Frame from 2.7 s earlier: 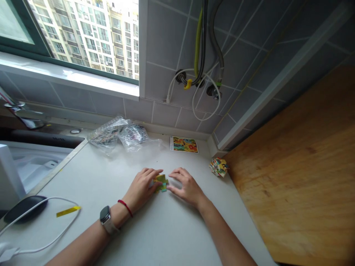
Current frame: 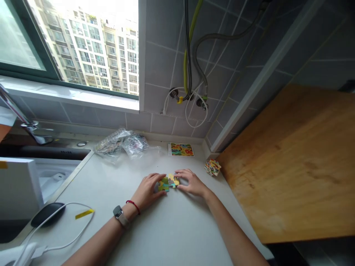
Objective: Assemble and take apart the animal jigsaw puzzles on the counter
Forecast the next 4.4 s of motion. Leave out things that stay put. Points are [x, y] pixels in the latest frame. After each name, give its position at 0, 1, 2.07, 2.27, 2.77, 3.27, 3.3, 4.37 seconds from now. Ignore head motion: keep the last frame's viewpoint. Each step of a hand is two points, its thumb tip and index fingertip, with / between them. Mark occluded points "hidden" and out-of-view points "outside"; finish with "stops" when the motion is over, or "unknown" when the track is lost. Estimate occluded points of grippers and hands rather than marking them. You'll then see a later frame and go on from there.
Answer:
green and yellow puzzle piece: [163, 185] [165, 200] [158, 189] stops
yellow puzzle piece with red figure: hidden hidden [219, 165] [216, 165] [211, 162] [190, 196] stops
left hand: [165, 190]/[165, 176] [167, 206]/[171, 191] [208, 174]/[215, 163] [212, 169]/[216, 161] [208, 167]/[212, 159] [186, 203]/[189, 193] [187, 205]/[190, 194] [176, 182]/[179, 179]
right hand: [178, 188]/[172, 177] [178, 180]/[176, 174] unknown

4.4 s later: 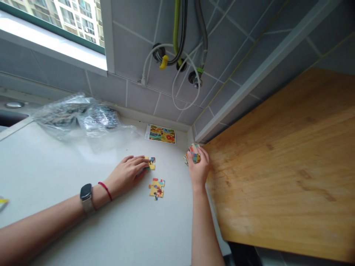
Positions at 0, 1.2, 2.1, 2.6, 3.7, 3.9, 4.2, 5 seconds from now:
yellow puzzle piece with grey and teal corner: [150, 163] [150, 163] [150, 163] [150, 163] [145, 157] [151, 175] [156, 214] [157, 202]
pale puzzle piece with red and teal patches: [194, 153] [152, 163] stops
grey and yellow puzzle piece: hidden [187, 157] [163, 169] [155, 175] [163, 164] stops
left hand: [146, 170]/[150, 168] [118, 139]/[128, 142] [121, 141]/[131, 147] [133, 149]/[137, 151] [141, 164]/[145, 150] [144, 180]/[151, 166] [149, 222]/[156, 217] [150, 209]/[151, 207]
right hand: [189, 152]/[194, 147] [183, 156]/[191, 151] [167, 159]/[166, 154] [152, 178]/[161, 170] [153, 192]/[155, 176] [155, 194]/[158, 182] [158, 189]/[160, 178] [161, 179]/[164, 177]

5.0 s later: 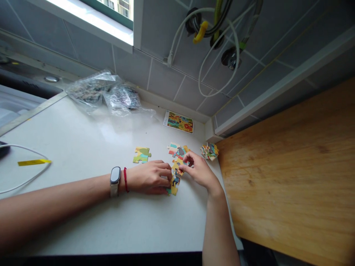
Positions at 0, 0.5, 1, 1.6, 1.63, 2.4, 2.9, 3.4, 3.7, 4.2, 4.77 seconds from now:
yellow, teal and grey puzzle piece: hidden hidden [213, 149] [178, 149] [176, 150] [174, 158] [176, 160] [176, 160] [169, 152] [170, 150] [166, 144]
left hand: [169, 191]/[169, 190] [170, 193]/[174, 182] [172, 188]/[180, 179] [170, 162]/[169, 167] [169, 160]/[169, 162] [161, 158]/[172, 155] [165, 160]/[173, 155] [168, 162]/[174, 156] [164, 157]/[167, 154] [164, 155]/[164, 152] [157, 148]/[165, 146]
right hand: [180, 166]/[182, 164] [176, 173]/[180, 161] [209, 146]/[217, 144] [174, 154]/[180, 140] [172, 156]/[177, 141] [175, 165]/[173, 154] [175, 167]/[173, 155] [176, 166]/[172, 153] [176, 158]/[174, 147] [178, 154]/[178, 148] [195, 149]/[189, 141]

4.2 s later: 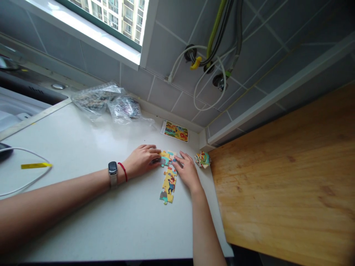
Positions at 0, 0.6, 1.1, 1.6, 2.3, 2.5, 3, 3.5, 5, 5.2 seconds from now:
teal and orange puzzle piece: hidden hidden [205, 157] [204, 158] [205, 157] [203, 158] [204, 157] [205, 157] [160, 167] [158, 168]
left hand: [161, 162]/[160, 160] [154, 156]/[161, 154] [150, 158]/[161, 152] [150, 158]/[161, 154] [150, 158]/[162, 154] [151, 158]/[161, 154] [150, 158]/[162, 151] [151, 158]/[163, 147] [141, 137]/[143, 136] [138, 156]/[140, 149]
right hand: [173, 162]/[173, 156] [189, 157]/[184, 150] [200, 157]/[205, 154] [200, 156]/[203, 154] [203, 160]/[207, 152] [203, 160]/[207, 151] [203, 158]/[207, 152] [202, 157]/[206, 152] [160, 176]/[160, 162] [158, 175]/[159, 163]

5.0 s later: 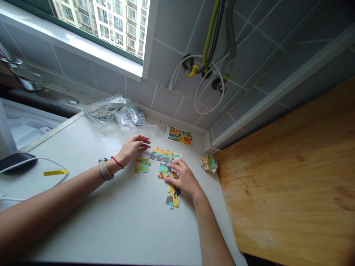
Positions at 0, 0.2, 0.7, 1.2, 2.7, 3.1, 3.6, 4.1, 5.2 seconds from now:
green and yellow puzzle piece: [143, 166] [142, 165] [142, 172] [142, 178] [150, 178] [152, 179] [150, 176] [151, 176] [162, 178]
teal and orange puzzle piece: [165, 171] [163, 172] [158, 173] [161, 170] [153, 173] [153, 173] [140, 170] [141, 171] [149, 169]
left hand: [146, 143]/[148, 141] [143, 161]/[145, 154] [142, 165]/[135, 170] [132, 179]/[146, 167] [150, 185]/[156, 163] [149, 181]/[158, 163] [133, 175]/[141, 173] [134, 177]/[140, 176] [143, 175]/[151, 169]
right hand: [165, 180]/[165, 166] [164, 179]/[164, 167] [157, 182]/[160, 169] [160, 177]/[164, 166] [157, 179]/[152, 172] [166, 172]/[157, 168] [152, 184]/[151, 177] [154, 183]/[153, 179] [183, 160]/[184, 155]

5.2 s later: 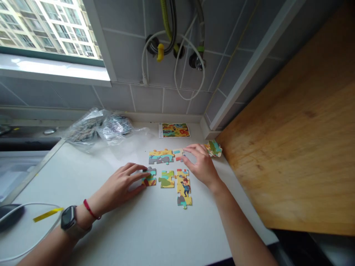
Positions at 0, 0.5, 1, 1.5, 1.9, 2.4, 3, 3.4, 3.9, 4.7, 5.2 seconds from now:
green and yellow puzzle piece: [167, 179] [167, 179] [167, 179] [169, 179] [171, 179] [174, 177] [174, 177] [175, 178] [173, 177] stops
teal and orange puzzle piece: [150, 177] [149, 176] [145, 176] stops
green and teal puzzle piece: [214, 147] [213, 146] [163, 172] [154, 177] [157, 176] [158, 178] stops
left hand: [145, 184]/[152, 176] [144, 183]/[150, 178] [141, 180]/[149, 169] [139, 183]/[148, 177] [146, 182]/[151, 180] stops
right hand: [183, 156]/[182, 149] [209, 146]/[214, 142] [167, 180]/[159, 169] [162, 185]/[152, 180] [165, 190]/[160, 168] [174, 185]/[169, 169] [176, 186]/[169, 170] [176, 186]/[170, 169] [173, 185]/[166, 169] [166, 186]/[161, 175] [166, 188]/[161, 182]

